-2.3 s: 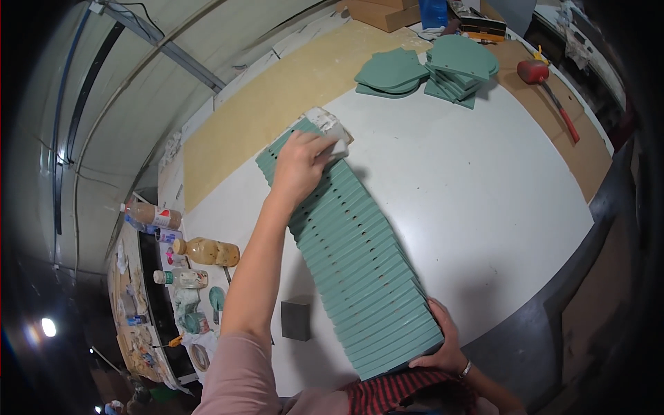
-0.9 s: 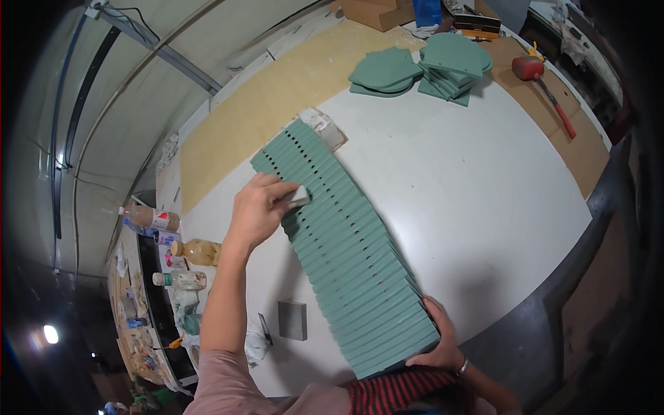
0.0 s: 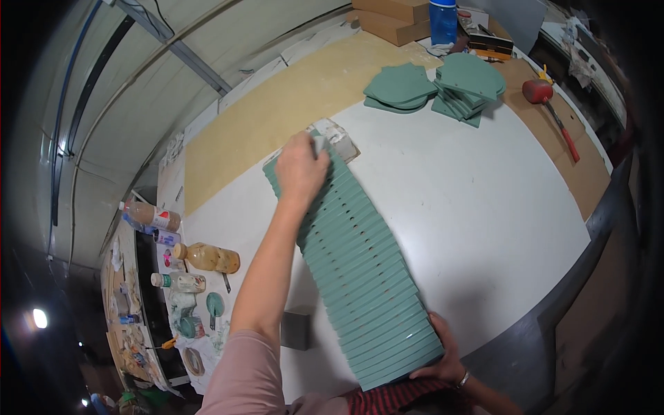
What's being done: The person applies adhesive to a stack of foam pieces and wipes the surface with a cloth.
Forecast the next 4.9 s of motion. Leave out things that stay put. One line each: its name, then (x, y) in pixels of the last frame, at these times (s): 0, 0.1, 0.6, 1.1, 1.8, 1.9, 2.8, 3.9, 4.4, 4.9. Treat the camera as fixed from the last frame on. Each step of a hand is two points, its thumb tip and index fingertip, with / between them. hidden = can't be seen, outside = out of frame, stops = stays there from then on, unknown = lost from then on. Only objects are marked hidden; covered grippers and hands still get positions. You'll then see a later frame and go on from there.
small grey sanding sponge: (320, 144) (281, 158) (308, 132) (314, 131) (300, 153) (300, 143) (294, 157) (275, 155) (291, 183) (285, 199)
long stack of green pieces: (356, 265) (356, 264) (355, 262) (354, 261) (369, 250) (368, 250) (371, 249) (374, 244) (369, 245) (361, 248)
left hand: (316, 154)/(304, 146) (290, 163)/(279, 158) (302, 134)/(291, 130) (311, 134)/(300, 130) (296, 159)/(286, 154) (305, 150)/(294, 145) (295, 166)/(285, 161) (266, 163)/(267, 149) (277, 189)/(288, 175) (277, 204)/(285, 188)

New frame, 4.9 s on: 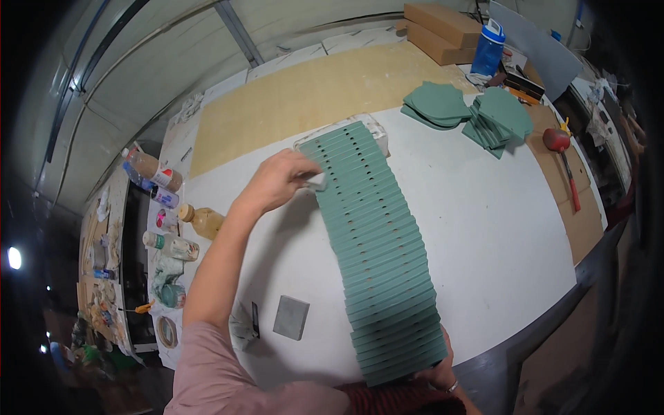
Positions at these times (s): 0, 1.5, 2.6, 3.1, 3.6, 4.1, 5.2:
small grey sanding sponge: (316, 181) (383, 167) (365, 187) (397, 185) (310, 230) (336, 268) (347, 285)
left hand: (306, 183)/(319, 170) (366, 167)/(381, 159) (351, 188)/(368, 178) (384, 184)/(397, 175) (300, 233)/(315, 218) (316, 272)/(331, 259) (329, 290)/(343, 276)

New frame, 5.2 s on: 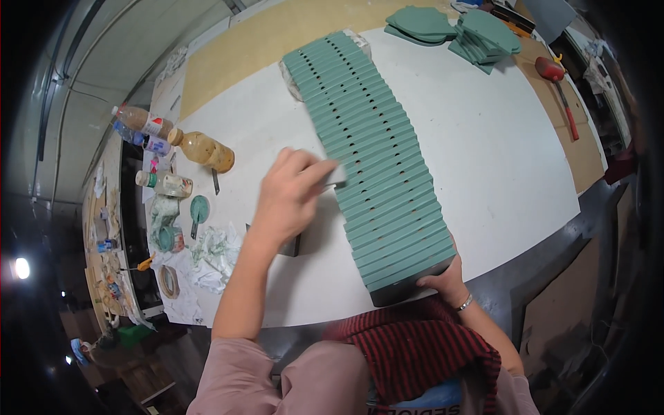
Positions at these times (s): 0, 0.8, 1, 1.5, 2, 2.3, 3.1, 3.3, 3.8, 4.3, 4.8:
small grey sanding sponge: (335, 175) (339, 215) (347, 233) (380, 228) (343, 233) (367, 236) (437, 204) (391, 216) (450, 192) (289, 261) (185, 262)
long stack of green pieces: (378, 154) (375, 156) (377, 156) (375, 161) (372, 166) (373, 169) (369, 169) (373, 172) (368, 163) (376, 158) (391, 143)
left hand: (318, 184)/(329, 163) (319, 227)/(335, 204) (326, 240)/(348, 222) (353, 227)/(370, 213) (330, 243)/(325, 219) (343, 242)/(357, 223) (391, 203)/(413, 188) (355, 220)/(375, 201) (406, 199)/(429, 180) (290, 269)/(282, 253) (183, 262)/(185, 260)
right hand: (415, 285)/(433, 222) (414, 283)/(434, 224) (415, 281)/(433, 223) (413, 279)/(430, 225) (407, 284)/(433, 224) (406, 282)/(431, 223) (404, 282)/(429, 222) (403, 282)/(430, 222) (402, 283)/(429, 221) (421, 275)/(432, 225) (448, 262)/(455, 227)

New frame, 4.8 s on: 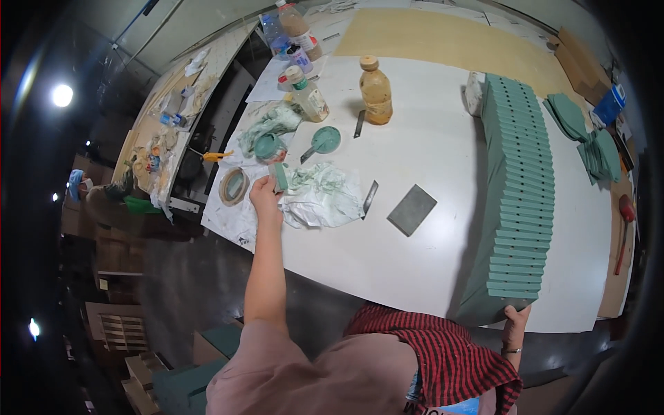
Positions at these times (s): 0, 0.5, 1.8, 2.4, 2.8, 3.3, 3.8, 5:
small grey sanding sponge: (278, 176) (267, 170) (267, 185) stops
left hand: (271, 175)/(272, 175) (264, 170)/(264, 171) (301, 153)/(302, 155) (307, 154)/(305, 151) (307, 155)/(306, 147) (316, 159)/(316, 153) (303, 151)/(303, 153) (298, 155)/(297, 156)

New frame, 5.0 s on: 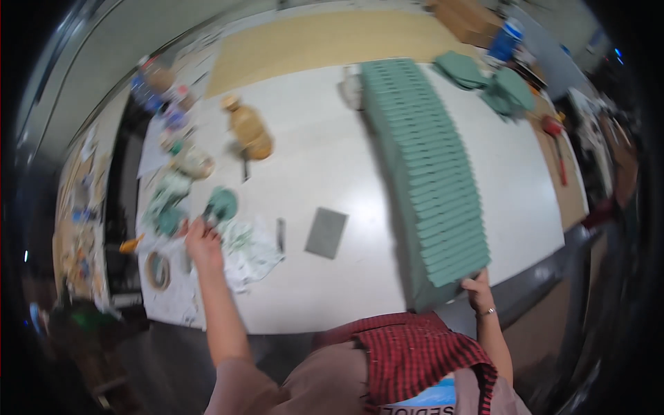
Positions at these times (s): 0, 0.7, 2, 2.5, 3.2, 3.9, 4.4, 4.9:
metal blade with green paste: (211, 215) (376, 170) (402, 111) (424, 108) (423, 109) (419, 109) (425, 109) (402, 105)
long stack of green pieces: (433, 169) (414, 177) (397, 176) stops
left hand: (198, 218)/(198, 220) (354, 172)/(354, 175) (383, 106)/(382, 108) (406, 101)/(406, 100) (406, 101)/(404, 101) (402, 98)/(398, 99) (410, 100)/(409, 99) (385, 95)/(383, 96)
right hand: (461, 282)/(466, 254) (444, 289)/(452, 239) (432, 306)/(457, 250) stops

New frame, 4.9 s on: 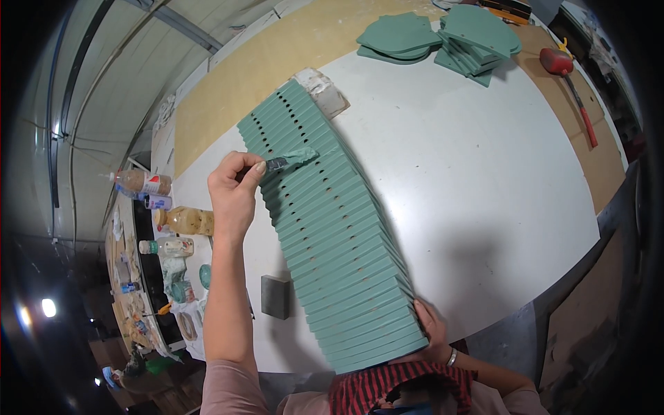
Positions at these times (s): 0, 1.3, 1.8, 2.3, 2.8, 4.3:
metal blade with green paste: (290, 161) (275, 168) (279, 174) (280, 175) (280, 176) (250, 196)
long stack of green pieces: (337, 228) hidden (340, 221) (340, 221) (341, 220) (347, 216)
left hand: (262, 163)/(260, 167) (249, 177)/(249, 177) (254, 183)/(255, 184) (255, 184)/(255, 185) (256, 184)/(256, 186) (230, 206)/(231, 205)

